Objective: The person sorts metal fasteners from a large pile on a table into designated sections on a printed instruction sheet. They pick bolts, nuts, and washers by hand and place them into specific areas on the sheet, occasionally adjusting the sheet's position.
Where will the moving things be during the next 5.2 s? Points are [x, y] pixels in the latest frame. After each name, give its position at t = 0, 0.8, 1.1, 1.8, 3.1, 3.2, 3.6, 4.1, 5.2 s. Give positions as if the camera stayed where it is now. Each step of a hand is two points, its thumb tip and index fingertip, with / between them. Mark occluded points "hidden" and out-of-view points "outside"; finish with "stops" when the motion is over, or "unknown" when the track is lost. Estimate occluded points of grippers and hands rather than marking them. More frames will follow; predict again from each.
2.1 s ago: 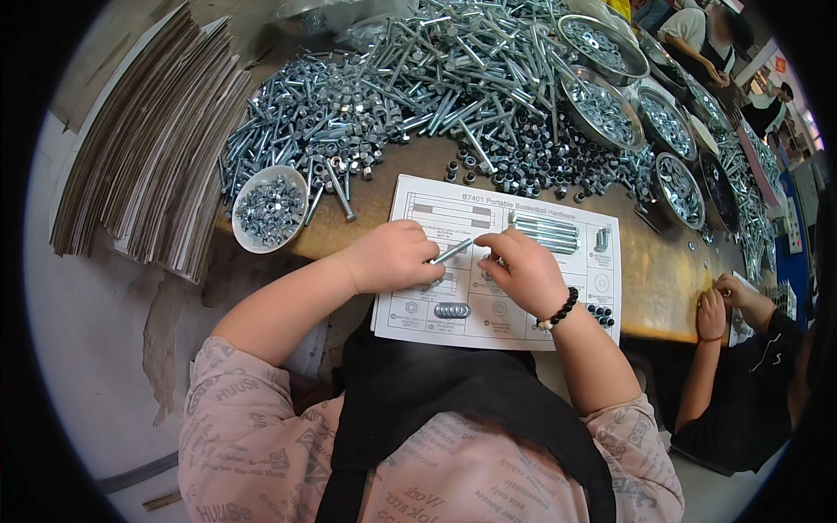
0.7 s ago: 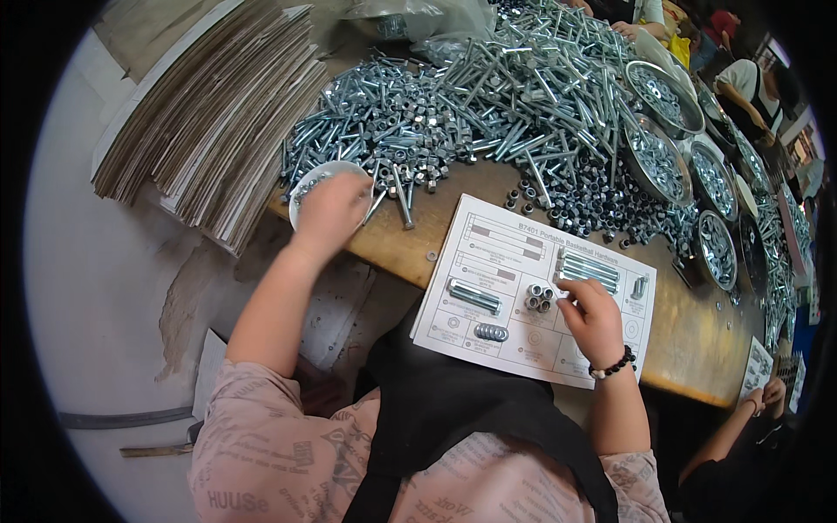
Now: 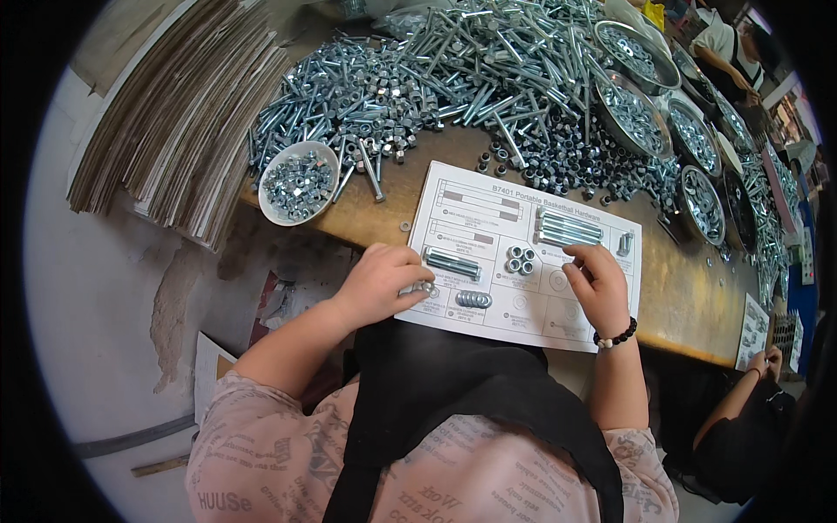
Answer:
printed instruction sheet: [523, 258] [535, 270] [531, 268] [527, 269] [526, 267] [524, 268] [521, 269] [522, 270] [512, 267]
large flat washer: hidden hidden hidden hidden hidden [706, 218] [618, 286] stops
left hand: [421, 299]/[428, 279] [417, 254]/[423, 223] [404, 212]/[410, 193] [401, 217]/[408, 204] [406, 213]/[414, 203] [402, 214]/[409, 204] [402, 210]/[409, 201] [404, 214]/[411, 205] [398, 212]/[405, 199]
right hand: [567, 270]/[569, 253] [645, 280]/[648, 271] [700, 234]/[703, 229] [701, 227]/[704, 221] [699, 230]/[704, 226] [702, 219]/[708, 217] [614, 289]/[613, 279] [629, 253]/[632, 241] [638, 129]/[639, 132]

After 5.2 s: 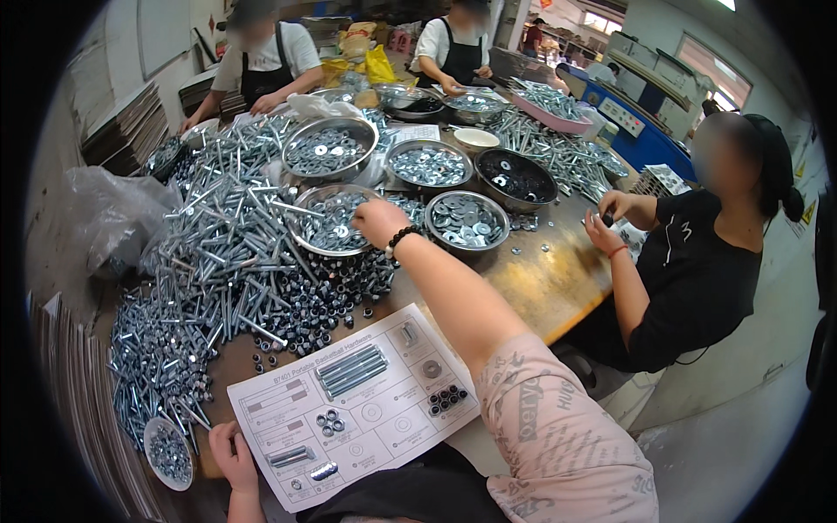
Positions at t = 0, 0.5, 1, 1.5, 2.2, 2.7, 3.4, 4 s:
stack of silver washers: [356, 220] [293, 391] [291, 360] [286, 364] [334, 343] [408, 417] [579, 323] [579, 323]
left hand: [238, 438]/[234, 427] [309, 401]/[289, 370] [294, 378]/[274, 352] [293, 378]/[272, 354] [330, 364]/[318, 341] [404, 431]/[408, 416] [274, 441]/[265, 424] [243, 445]/[244, 436]
right hand: [354, 224]/[359, 222] [288, 380]/[290, 388] [354, 236]/[354, 223] [360, 228]/[360, 226] [341, 357]/[335, 350] [455, 357]/[445, 347] [488, 397]/[484, 382] [474, 398]/[474, 387]

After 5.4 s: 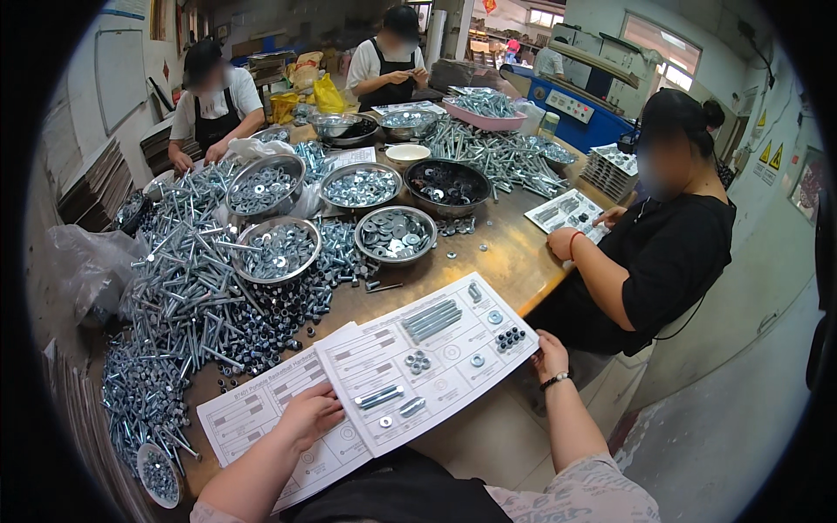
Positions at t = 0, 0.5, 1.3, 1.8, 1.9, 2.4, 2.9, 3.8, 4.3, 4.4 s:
printed instruction sheet: [426, 358] [473, 323] stops
left hand: [333, 403]/[341, 388] [399, 362]/[401, 352] [293, 510]/[296, 487] outside outside [289, 499]/[293, 495] [296, 497]/[300, 495] outside [228, 459]/[210, 439] [234, 457]/[213, 437]
right hand: [541, 335]/[536, 329] [544, 329]/[553, 323] [509, 254]/[509, 256] [395, 186]/[402, 206] [373, 212]/[378, 221] [502, 180]/[503, 173] [497, 153]/[508, 142] [520, 195]/[524, 183] [409, 324]/[410, 303] [387, 357]/[389, 336]

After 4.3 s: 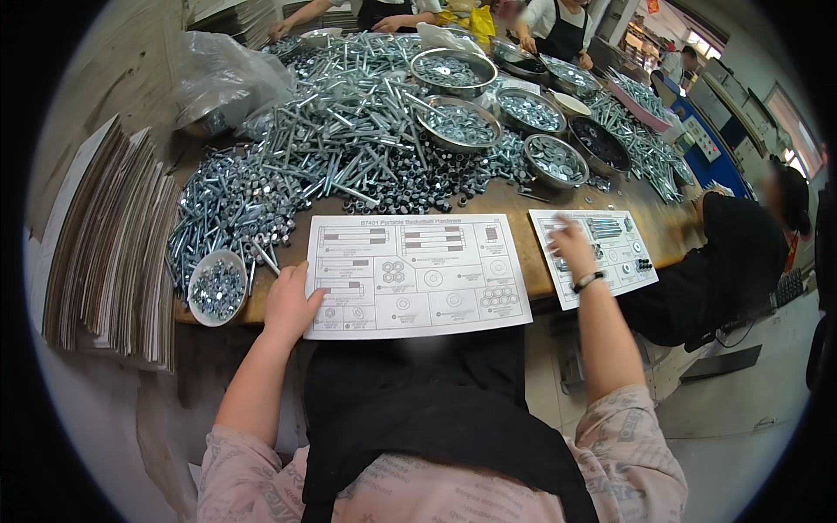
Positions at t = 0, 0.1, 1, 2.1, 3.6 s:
left hand: [318, 291]/[307, 265] [323, 291]/[308, 265] [319, 307]/[311, 272] [424, 280]/[425, 250] [482, 237]/[476, 226]
right hand: [550, 233]/[553, 218] [518, 253]/[521, 239] [509, 259]/[519, 254] [518, 189]/[518, 192] [492, 236]/[491, 226]

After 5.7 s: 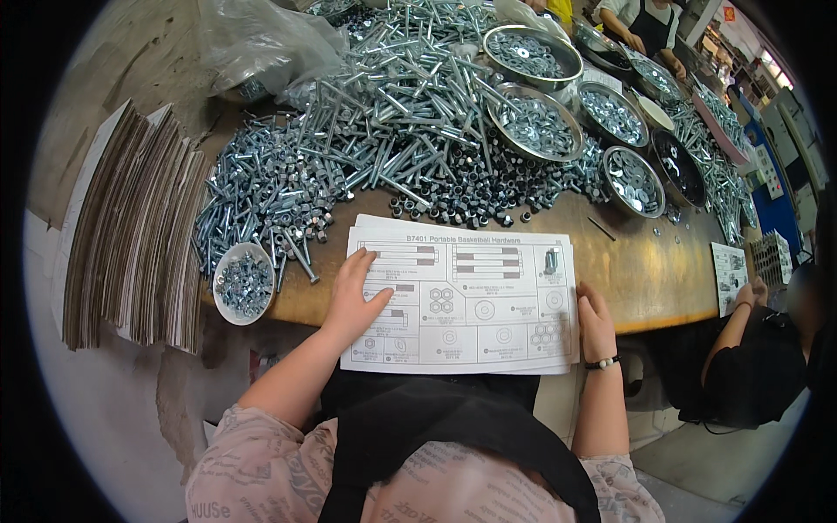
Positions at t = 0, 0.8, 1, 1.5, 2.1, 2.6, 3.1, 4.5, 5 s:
pair of dark lock nuts: hidden [398, 200] [394, 198] [439, 220] [543, 333] stops
pair of dark lock nuts: hidden [513, 216] [517, 212] [527, 218] [557, 334] stops
pair of dark lock nuts: hidden hidden hidden hidden hidden hidden [445, 216] [540, 326] [542, 328]
pair of dark lock nuts: hidden hidden hidden hidden hidden hidden [506, 216] [556, 325] [557, 328]
left hand: [384, 288]/[369, 251] [398, 209]/[397, 195] [394, 208]/[393, 195] [440, 232]/[438, 217] [524, 331]/[536, 325] [511, 308]/[524, 297] [439, 222]/[442, 209] [528, 323]/[543, 320] [470, 275]/[485, 256]
right hand: [582, 296]/[579, 283] [512, 227]/[513, 213] [522, 221]/[516, 212] [524, 229]/[521, 218] [559, 343]/[558, 329] [568, 317]/[569, 303] [502, 223]/[510, 216] [564, 325]/[558, 320] [570, 305]/[567, 296]

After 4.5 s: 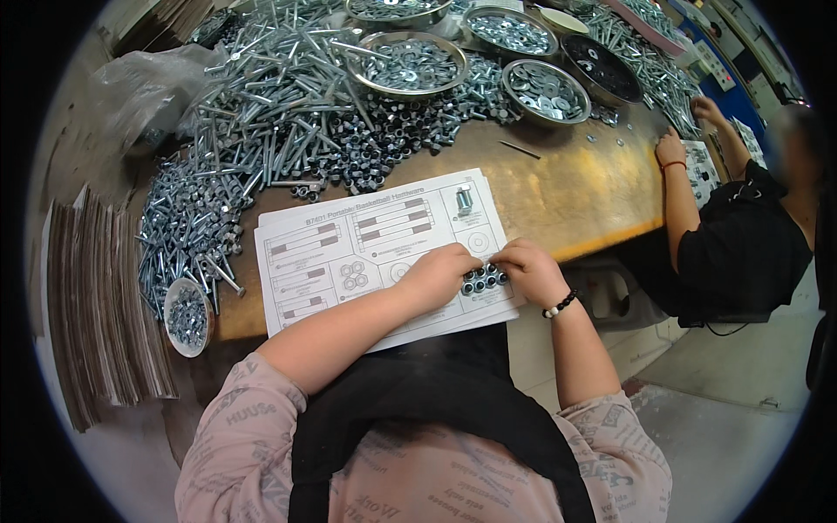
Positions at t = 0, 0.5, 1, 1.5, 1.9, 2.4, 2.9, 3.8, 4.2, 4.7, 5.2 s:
pair of large silver nuts: hidden hidden hidden hidden [224, 223] [225, 226] [332, 243] [355, 281] [357, 277] stops
pair of large silver nuts: hidden hidden hidden hidden [242, 228] [264, 214] [404, 252] [378, 275] stops
left hand: [463, 274]/[480, 266] [379, 241]/[389, 218] [226, 244]/[213, 230] [228, 235]/[220, 222] [228, 231]/[220, 227] [224, 230]/[219, 226] [326, 249]/[321, 238] [358, 296]/[355, 267] [362, 290]/[355, 269] [296, 254]/[284, 231] [232, 161]/[222, 162]
right hand: [505, 265]/[497, 262] [504, 243]/[497, 234] [413, 234]/[406, 226] [280, 227]/[276, 223] [252, 231]/[248, 229] [268, 218]/[265, 211] [407, 254]/[404, 250] [387, 292]/[386, 267] [381, 287]/[377, 260] [385, 266]/[383, 239] [333, 197]/[335, 186]

